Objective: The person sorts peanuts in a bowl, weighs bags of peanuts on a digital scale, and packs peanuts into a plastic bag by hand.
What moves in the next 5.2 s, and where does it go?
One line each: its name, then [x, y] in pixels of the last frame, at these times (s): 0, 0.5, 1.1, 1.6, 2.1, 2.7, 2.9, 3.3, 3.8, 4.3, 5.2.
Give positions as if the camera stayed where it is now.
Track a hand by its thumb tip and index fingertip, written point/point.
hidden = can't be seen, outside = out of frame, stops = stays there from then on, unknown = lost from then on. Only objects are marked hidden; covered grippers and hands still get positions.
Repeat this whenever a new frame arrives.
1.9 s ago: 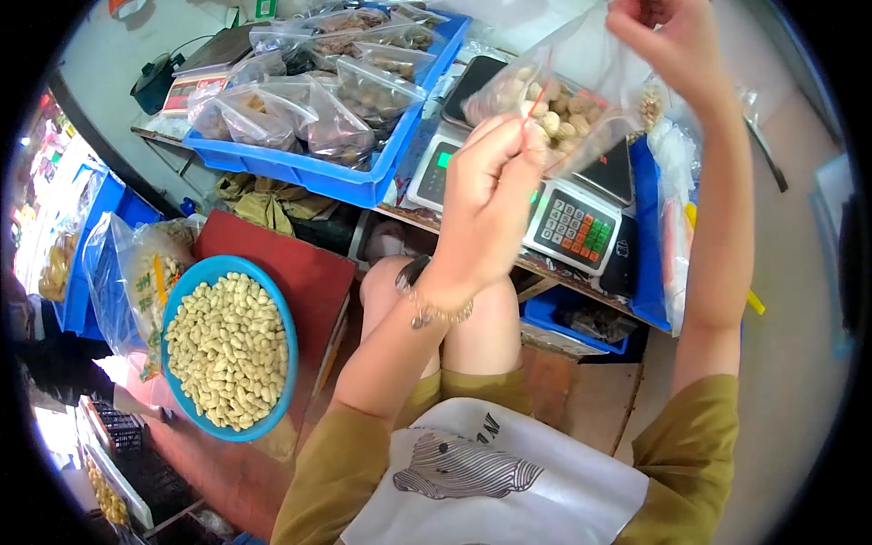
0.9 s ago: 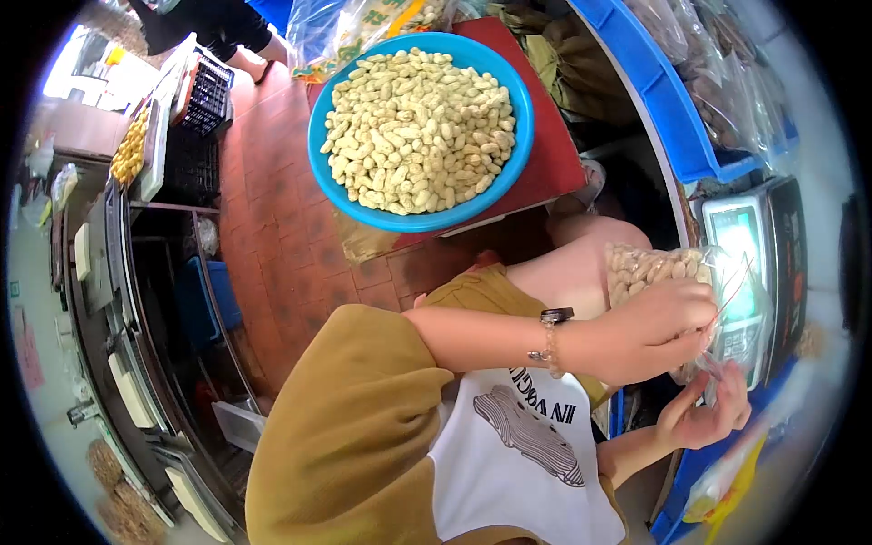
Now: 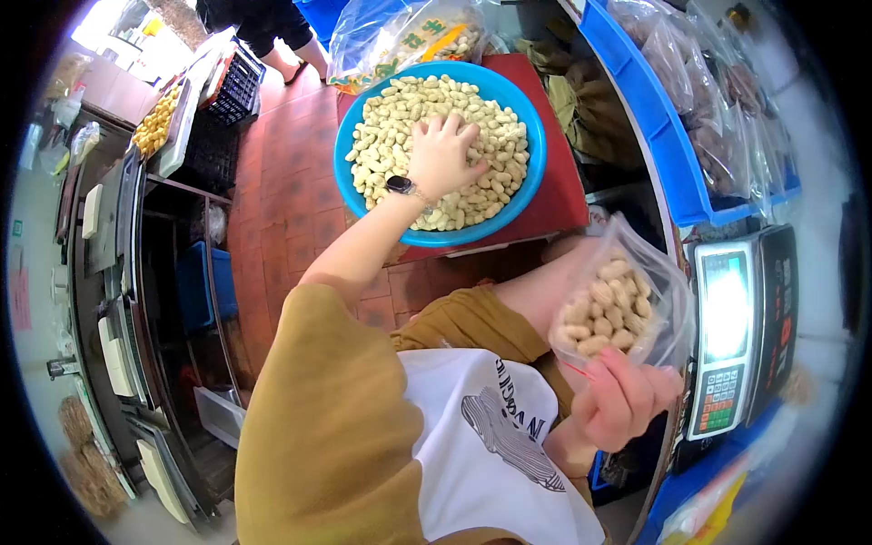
clear zip bag of peanuts: [617, 307] [608, 206] [601, 196] [590, 195] [605, 222] [639, 283] [660, 302] [686, 297] [660, 285] [612, 217] [553, 220]
handful of peanuts: hidden hidden hidden [431, 84] [662, 124] [682, 260] [682, 288] hidden hidden hidden hidden
left hand: [483, 161]/[474, 137] [490, 158]/[487, 136] [479, 135]/[488, 116] [447, 78]/[449, 82] [696, 106]/[683, 131] [630, 294]/[646, 267] [667, 316]/[668, 292] [749, 260]/[745, 257] [455, 208]/[446, 142] [458, 177]/[460, 149] [398, 120]/[406, 124]
right hand: [608, 374]/[595, 367] [596, 246]/[588, 225] [580, 249]/[583, 218] [589, 219]/[598, 212] [586, 230]/[607, 232] [595, 328]/[615, 321] [615, 340]/[641, 330] [639, 353]/[654, 345] [666, 352]/[673, 338] [613, 252]/[635, 243] [541, 264]/[563, 260]

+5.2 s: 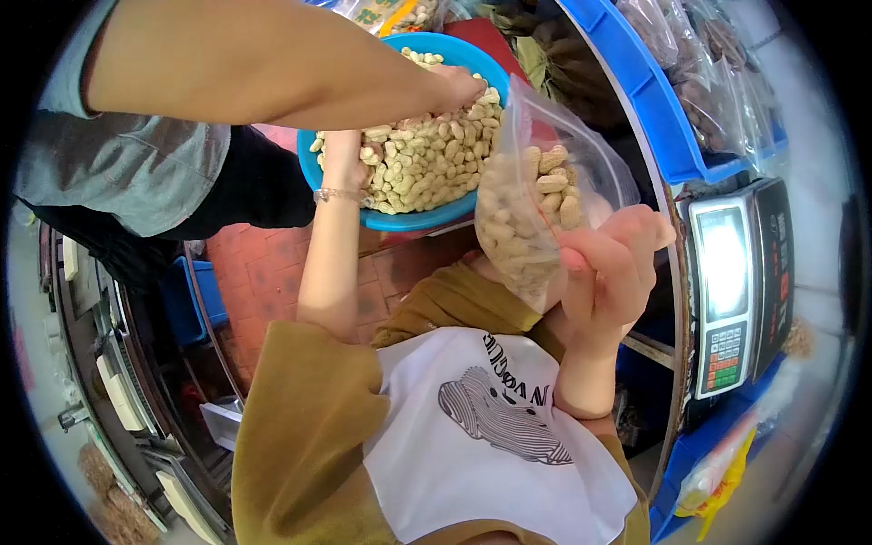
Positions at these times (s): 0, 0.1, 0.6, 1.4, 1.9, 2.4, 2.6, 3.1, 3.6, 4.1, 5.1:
clear zip bag of peanuts: [545, 198] [543, 199] [545, 212] [715, 311] [714, 343] [702, 366] [704, 370] [715, 362] [717, 355] [720, 358] [689, 348]
handful of peanuts: [368, 150] [358, 147] [430, 181] [830, 255] [771, 297] [747, 334] [734, 336] [712, 352] hidden hidden hidden
left hand: [359, 101]/[368, 104] [342, 103]/[357, 107] [422, 129]/[428, 141] unknown
right hand: [537, 250]/[560, 242] [532, 256]/[555, 244] [542, 279]/[564, 261] [717, 365]/[715, 329] [686, 379]/[698, 356] [687, 389]/[697, 366] [693, 388]/[702, 364] [680, 414]/[686, 382] [682, 424]/[698, 397] [645, 432]/[689, 376] [673, 407]/[686, 403]

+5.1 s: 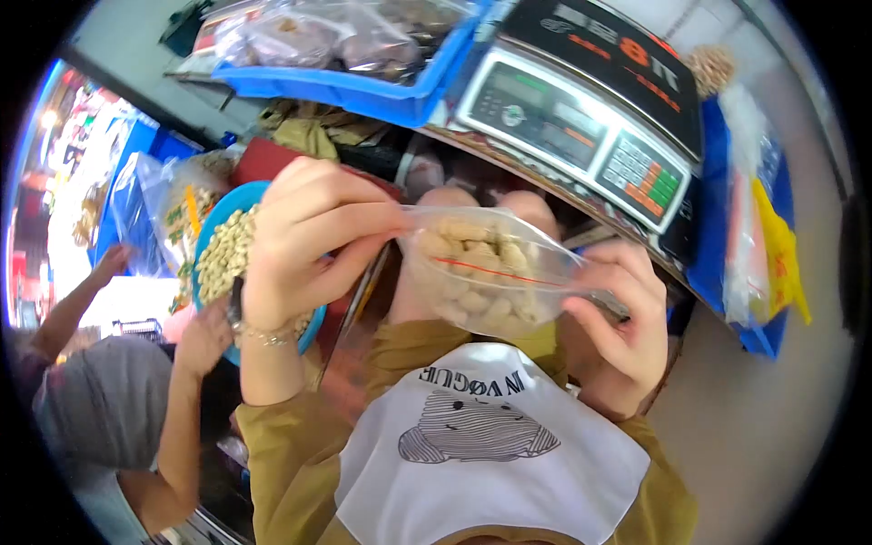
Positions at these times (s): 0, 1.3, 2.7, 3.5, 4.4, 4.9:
clear zip bag of peanuts: [484, 268] [358, 322] [322, 262] [334, 266] [324, 281] [335, 281]
handful of peanuts: hidden hidden [219, 225] [218, 285] [230, 302] [219, 278]
left hand: [381, 233]/[399, 219] [301, 232]/[283, 213] [212, 214]/[219, 210] [198, 257]/[205, 256] [208, 282]/[220, 268] [193, 266]/[213, 252]
right hand: [569, 310]/[583, 293] [377, 357]/[402, 333] [358, 257]/[368, 238] [378, 249]/[385, 243] [355, 275]/[369, 247] [371, 285]/[388, 255]

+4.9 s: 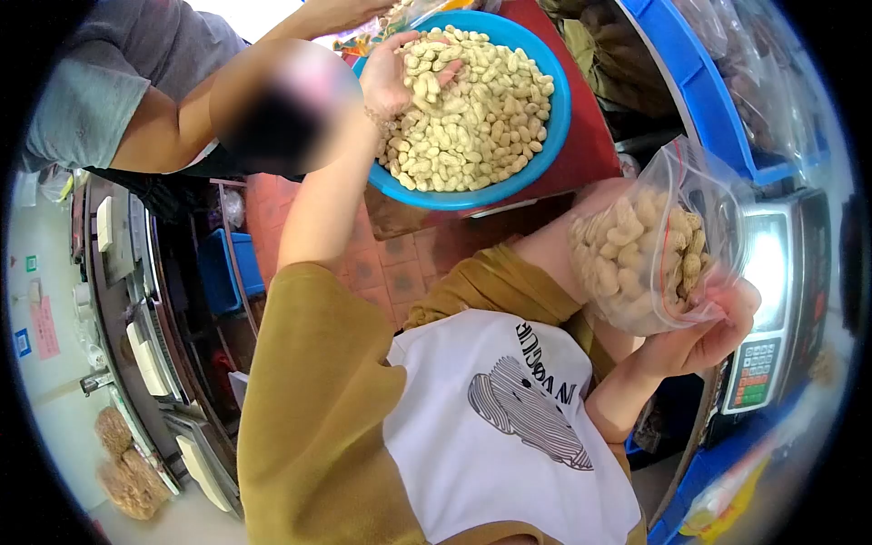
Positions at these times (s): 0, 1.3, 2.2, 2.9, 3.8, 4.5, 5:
clear zip bag of peanuts: [654, 245] [645, 257] [682, 334] [717, 386] [706, 378] [720, 382] [713, 369]
handful of peanuts: [428, 68] hidden [792, 278] [730, 384] [716, 365] [727, 373] hidden
left hand: [414, 32]/[448, 42] [440, 27]/[423, 26] [839, 274]/[812, 308] [726, 384]/[738, 384] [675, 372]/[694, 371] [698, 379]/[709, 375] [716, 347]/[739, 345]
right hand: [715, 311]/[713, 289] [706, 315]/[708, 299] [698, 400]/[703, 385] [712, 424]/[716, 400] [679, 454]/[695, 416] [695, 436]/[704, 405] [707, 433]/[713, 395]

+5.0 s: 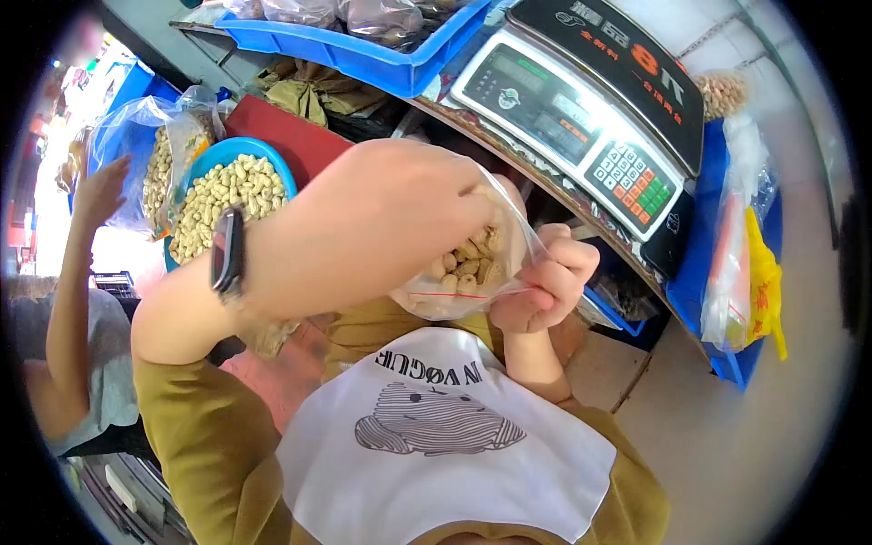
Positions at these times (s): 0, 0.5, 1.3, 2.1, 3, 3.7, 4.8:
clear zip bag of peanuts: [470, 256] [470, 271] [451, 240] [441, 236] [465, 230] [446, 242] [437, 232]
single peanut in shell: hidden hidden hidden [465, 226] [482, 216] [489, 239] [472, 233]
left hand: [442, 240]/[464, 212] [446, 246]/[451, 229] [439, 140]/[429, 147] [436, 234]/[456, 195] [444, 206]/[446, 194] [446, 218]/[434, 218] [233, 187]/[219, 173]
right hand: [530, 316]/[521, 269] [518, 323]/[512, 280] [509, 269]/[508, 251] [441, 242]/[460, 202] [450, 238]/[479, 199] [450, 257]/[477, 216] [437, 250]/[481, 216]

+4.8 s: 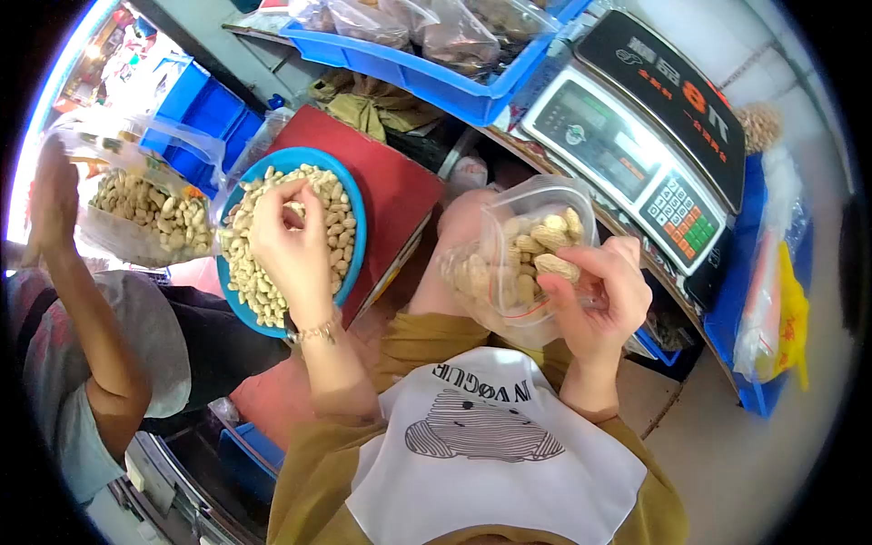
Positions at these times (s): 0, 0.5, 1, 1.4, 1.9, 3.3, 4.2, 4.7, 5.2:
clear zip bag of peanuts: [518, 262] [537, 261] [579, 231] [571, 223] [625, 174] [684, 95] stops
left hand: [312, 199]/[297, 184] [469, 252]/[509, 216] [504, 153]/[527, 147] [541, 145]/[557, 120] [463, 137]/[525, 143] [547, 201]/[537, 177] [552, 201]/[545, 177] [546, 202]/[541, 178] [545, 202]/[546, 186]
right hand: [525, 280]/[564, 252] [554, 335]/[590, 286] [658, 252]/[679, 250] [617, 213]/[663, 157] [725, 137]/[721, 144] [765, 152]/[752, 159] [773, 174]/[765, 173] [763, 170]/[756, 172] [773, 144]/[763, 154]

